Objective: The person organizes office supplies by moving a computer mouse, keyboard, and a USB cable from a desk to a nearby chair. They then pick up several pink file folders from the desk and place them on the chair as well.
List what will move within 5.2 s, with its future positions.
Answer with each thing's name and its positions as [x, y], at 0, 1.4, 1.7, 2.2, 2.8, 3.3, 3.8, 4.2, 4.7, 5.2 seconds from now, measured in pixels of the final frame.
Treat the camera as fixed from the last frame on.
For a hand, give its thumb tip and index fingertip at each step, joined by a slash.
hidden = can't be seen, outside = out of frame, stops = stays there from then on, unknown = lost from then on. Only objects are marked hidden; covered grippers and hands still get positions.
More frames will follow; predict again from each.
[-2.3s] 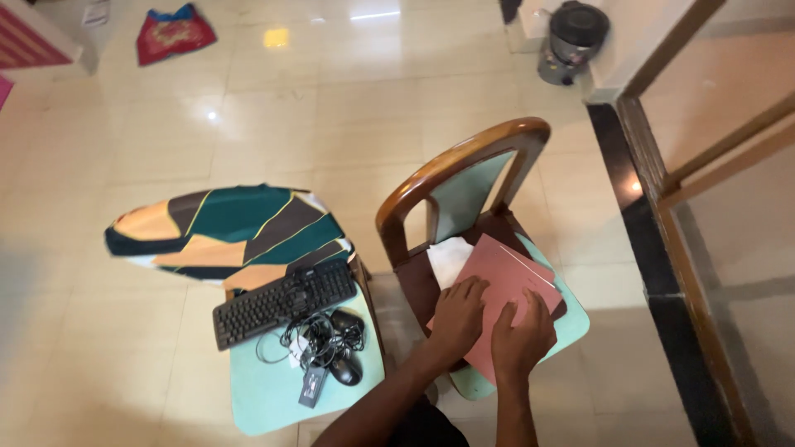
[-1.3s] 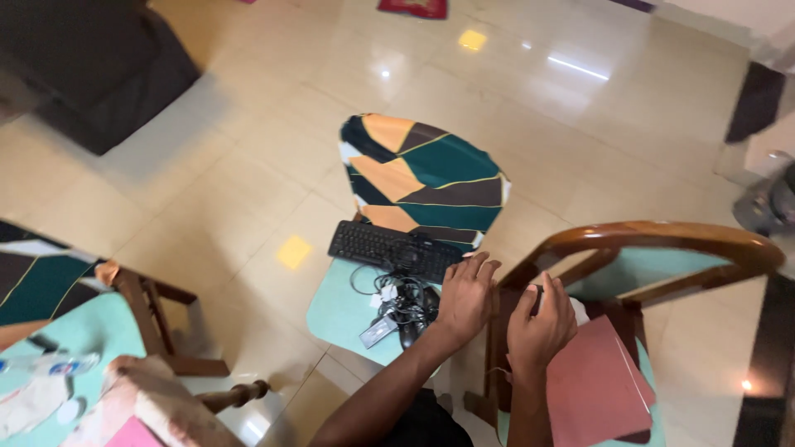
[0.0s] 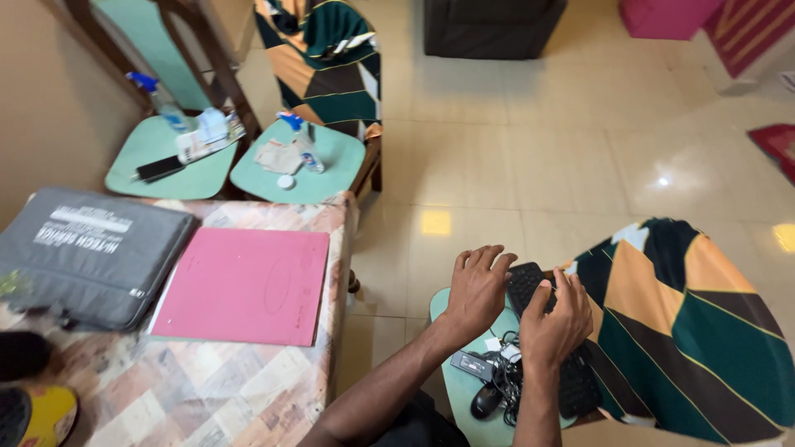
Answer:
left hand: [504, 277]/[512, 257] [406, 245]/[403, 226] [368, 235]/[364, 218] [303, 235]/[294, 218] [237, 244]/[224, 237] [234, 277]/[220, 271] [258, 299]/[240, 301] [266, 303]/[248, 313] [262, 300]/[242, 320] [244, 303]/[209, 332]
right hand: [544, 283]/[556, 269] [423, 236]/[428, 221] [383, 226]/[387, 210] [313, 223]/[312, 206] [244, 235]/[234, 222] [238, 267]/[227, 258] [258, 288]/[250, 279] [265, 285]/[260, 276] [280, 264]/[272, 240] [284, 273]/[276, 245]

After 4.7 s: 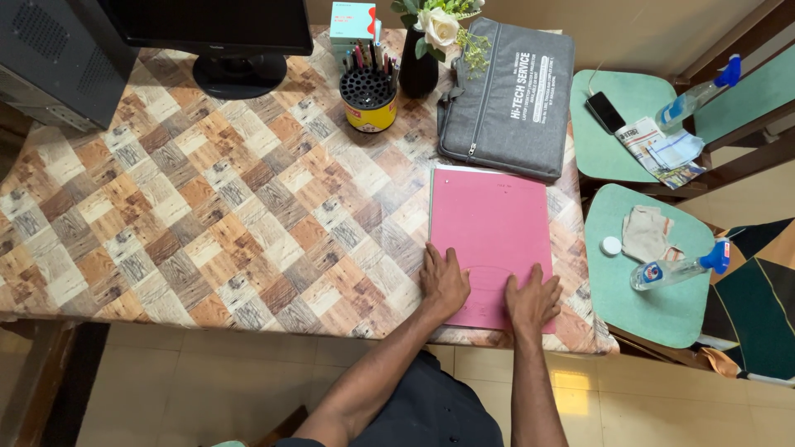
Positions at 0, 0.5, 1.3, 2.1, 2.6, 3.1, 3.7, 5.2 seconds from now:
bright pink file folder: [489, 248] [489, 250] [464, 245] [485, 229] [511, 241] [549, 262] [563, 311] outside
left hand: [469, 271]/[448, 253] [464, 258]/[435, 229] [419, 243]/[423, 234] [439, 236]/[435, 223] [454, 248]/[448, 222] [484, 251]/[491, 227] [498, 275]/[511, 259] outside
right hand: [510, 278]/[537, 265] [499, 283]/[532, 270] [520, 265]/[518, 268] [520, 269]/[535, 254] [551, 289]/[567, 273] [571, 329]/[591, 317] [559, 388]/[582, 382] outside

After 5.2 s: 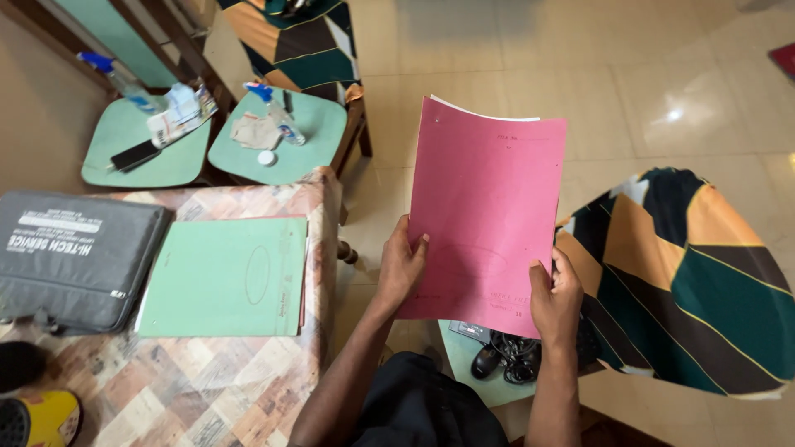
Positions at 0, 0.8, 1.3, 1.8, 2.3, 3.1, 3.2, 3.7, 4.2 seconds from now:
bright pink file folder: [481, 217] [612, 270] [681, 320] [713, 413] outside outside outside outside outside
left hand: [426, 234]/[421, 215] [542, 261]/[542, 244] [609, 286]/[617, 269] [648, 351]/[663, 340] outside outside outside outside outside
right hand: [533, 263]/[539, 244] [647, 336]/[663, 321] [688, 401]/[708, 393] outside outside outside outside outside outside

